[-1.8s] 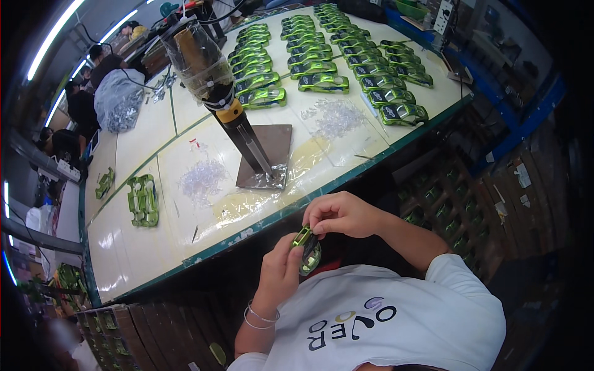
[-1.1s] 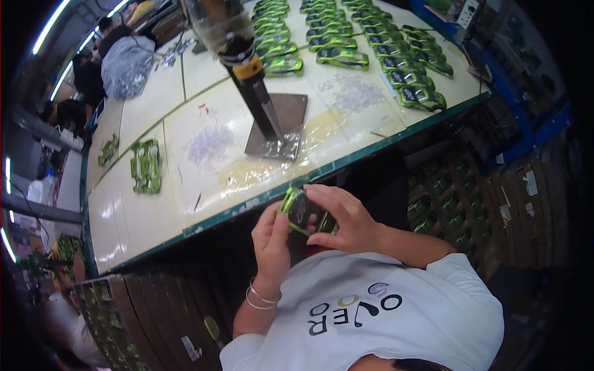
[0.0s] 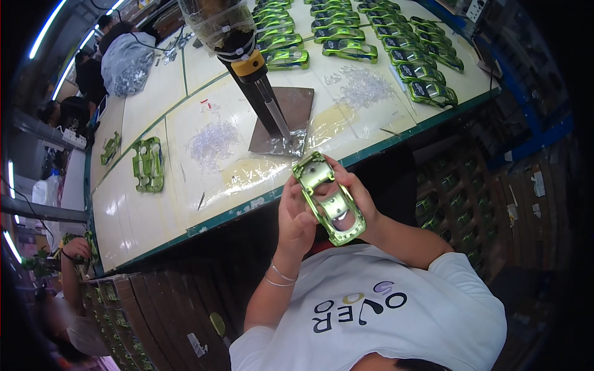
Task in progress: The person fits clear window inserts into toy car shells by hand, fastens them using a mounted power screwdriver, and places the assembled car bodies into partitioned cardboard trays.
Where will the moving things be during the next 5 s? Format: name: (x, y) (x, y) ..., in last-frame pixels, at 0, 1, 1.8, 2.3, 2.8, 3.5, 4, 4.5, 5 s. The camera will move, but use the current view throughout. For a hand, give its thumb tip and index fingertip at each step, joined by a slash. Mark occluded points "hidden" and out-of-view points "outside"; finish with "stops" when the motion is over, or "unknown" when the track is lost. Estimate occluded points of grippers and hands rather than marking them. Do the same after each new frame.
green toy car shell: (329, 198) (318, 175) (325, 166) (326, 154) (329, 146) (369, 134) (280, 71) (293, 56) (287, 62)
green toy car shell: (155, 164) (155, 164) (155, 164) (155, 164) (155, 164) (155, 164) (155, 164) (155, 164) (157, 182)
left hand: (310, 214)/(308, 169) (313, 189)/(293, 141) (323, 184)/(290, 147) (341, 210)/(278, 160) (351, 224)/(280, 155) (312, 232)/(308, 205) (298, 227)/(299, 215) (199, 188)/(196, 183) (171, 204)/(166, 201)
right hand: (336, 173)/(317, 159) (329, 145)/(307, 139) (339, 131)/(310, 140) (330, 123)/(308, 149) (334, 117)/(313, 142) (384, 116)/(353, 124) (281, 86)/(273, 68) (293, 57)/(294, 45) (344, 195)/(343, 189)

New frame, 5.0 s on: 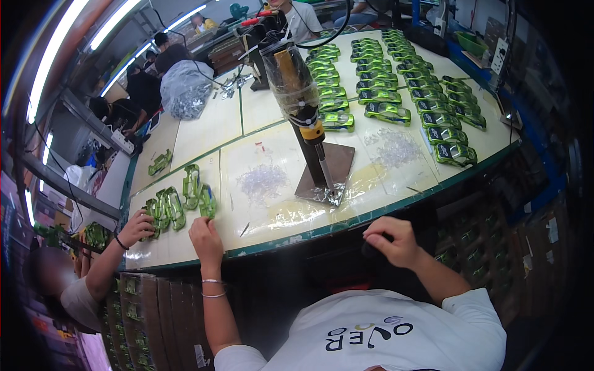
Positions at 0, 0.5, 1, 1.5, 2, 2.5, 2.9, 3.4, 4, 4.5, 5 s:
green toy car shell: (207, 202) (294, 282) (335, 268) (342, 263) (340, 244) (341, 237) (345, 239) (345, 241) (343, 243) (347, 244) (349, 255)
left hand: (214, 224)/(210, 220) (280, 275)/(286, 274) (236, 180)/(234, 181) (244, 218)/(245, 215) (290, 251)/(291, 246) (310, 249)/(310, 240) (312, 251)/(311, 237) (325, 260)/(323, 242) (322, 264)/(323, 247) (330, 267)/(326, 246) (318, 262)/(325, 255)
right hand: (370, 238)/(369, 233) (307, 295)/(296, 260) (334, 295)/(337, 255) (336, 291)/(339, 253) (335, 272)/(341, 228) (337, 264)/(342, 219) (341, 265)/(344, 221) (342, 266)/(343, 225) (345, 266)/(341, 226) (340, 268)/(343, 232) (348, 271)/(345, 240)

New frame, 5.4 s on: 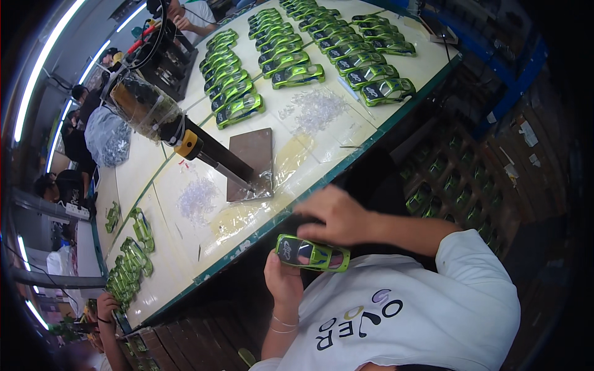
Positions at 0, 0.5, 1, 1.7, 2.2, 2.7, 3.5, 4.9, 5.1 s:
green toy car shell: (313, 254) (312, 264) (313, 262) (309, 265) (306, 264) (294, 252) (306, 253) (306, 251) (302, 222)
left hand: (270, 254)/(288, 246) (274, 261)/(289, 255) (279, 258)/(293, 255) (277, 263)/(290, 261) (272, 260)/(287, 258) (271, 252)/(287, 245) (297, 256)/(303, 249) (278, 269)/(283, 222) (288, 254)/(279, 201)
right hand: (304, 236)/(299, 210) (298, 124)/(294, 124) (302, 135)/(302, 135) (297, 154)/(303, 153) (305, 152)/(306, 150) (312, 198)/(314, 196) (315, 232)/(315, 229) (313, 270)/(287, 229) (302, 195)/(283, 193)

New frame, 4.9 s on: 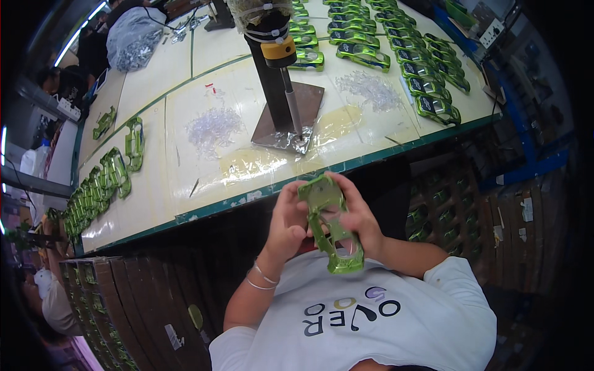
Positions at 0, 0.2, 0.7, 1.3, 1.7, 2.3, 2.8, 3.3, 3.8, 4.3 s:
green toy car shell: (330, 223) (331, 190) (331, 171) (334, 168) (333, 166) (332, 151) (335, 146) (341, 164) (358, 73) (284, 66)
left hand: (299, 232)/(308, 184) (318, 218)/(308, 162) (320, 195)/(301, 139) (324, 190)/(301, 141) (328, 189)/(297, 143) (335, 230)/(283, 153) (341, 238)/(289, 151) (328, 231)/(296, 170) (226, 191)/(225, 182) (199, 180)/(199, 179)
right hand: (330, 245)/(321, 192) (342, 164)/(318, 155) (336, 144)/(312, 136) (347, 143)/(315, 138) (355, 134)/(314, 141) (345, 123)/(316, 141) (346, 120)/(321, 140) (350, 141)/(320, 160) (350, 65)/(339, 61) (282, 83)/(276, 64)

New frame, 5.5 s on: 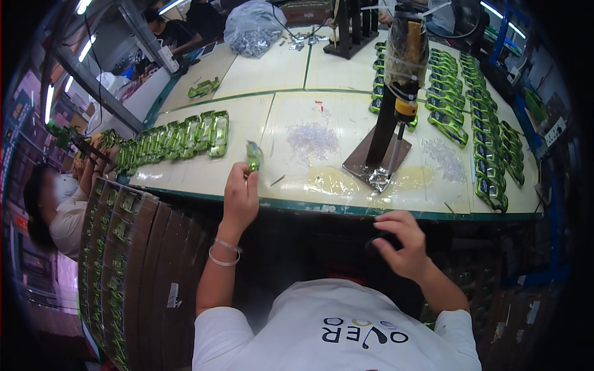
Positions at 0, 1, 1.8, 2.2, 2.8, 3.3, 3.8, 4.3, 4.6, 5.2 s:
green toy car shell: (253, 158) (342, 263) (357, 282) (353, 281) (347, 265) (346, 253) (364, 236) (365, 237) (366, 237) (373, 237)
left hand: (256, 177)/(253, 174) (293, 153)/(293, 151) (291, 149)/(284, 147) (290, 146)/(285, 147) (286, 163)/(289, 159) (285, 169)/(283, 168) (298, 194)/(299, 189) (343, 252)/(344, 234) (342, 252)/(342, 233) (346, 255)/(348, 238)
right hand: (379, 241)/(381, 223) (337, 272)/(345, 232) (351, 286)/(366, 247) (347, 286)/(357, 248) (336, 280)/(351, 242) (334, 276)/(349, 237) (348, 260)/(365, 218) (351, 257)/(366, 216) (353, 256)/(366, 216) (358, 258)/(370, 217)

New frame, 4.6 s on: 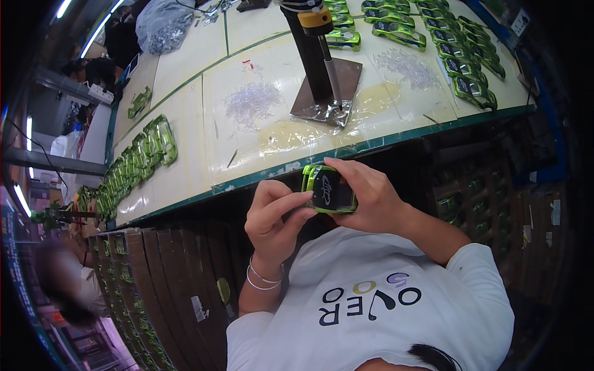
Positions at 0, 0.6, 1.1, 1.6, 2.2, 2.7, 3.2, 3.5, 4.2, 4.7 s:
green toy car shell: (329, 189) (336, 188) (339, 187) (344, 204) (348, 210) (346, 213) (343, 209) (355, 207) stops
left hand: (318, 211)/(307, 192) (325, 212)/(318, 193) (313, 192)/(315, 176) (313, 196)/(327, 186) (322, 200)/(337, 193) (321, 202)/(334, 194) (318, 195)/(334, 188) (334, 190)/(351, 184) (342, 195)/(355, 187) (346, 194)/(357, 185)
right hand: (337, 209)/(329, 161) (343, 208)/(336, 161) (346, 206)/(349, 162) (383, 78)/(388, 81) (390, 98)/(395, 101) (389, 99)/(390, 101) (390, 120)/(391, 122) (374, 170)/(375, 167) (373, 182)/(376, 181) (376, 181)/(377, 178)

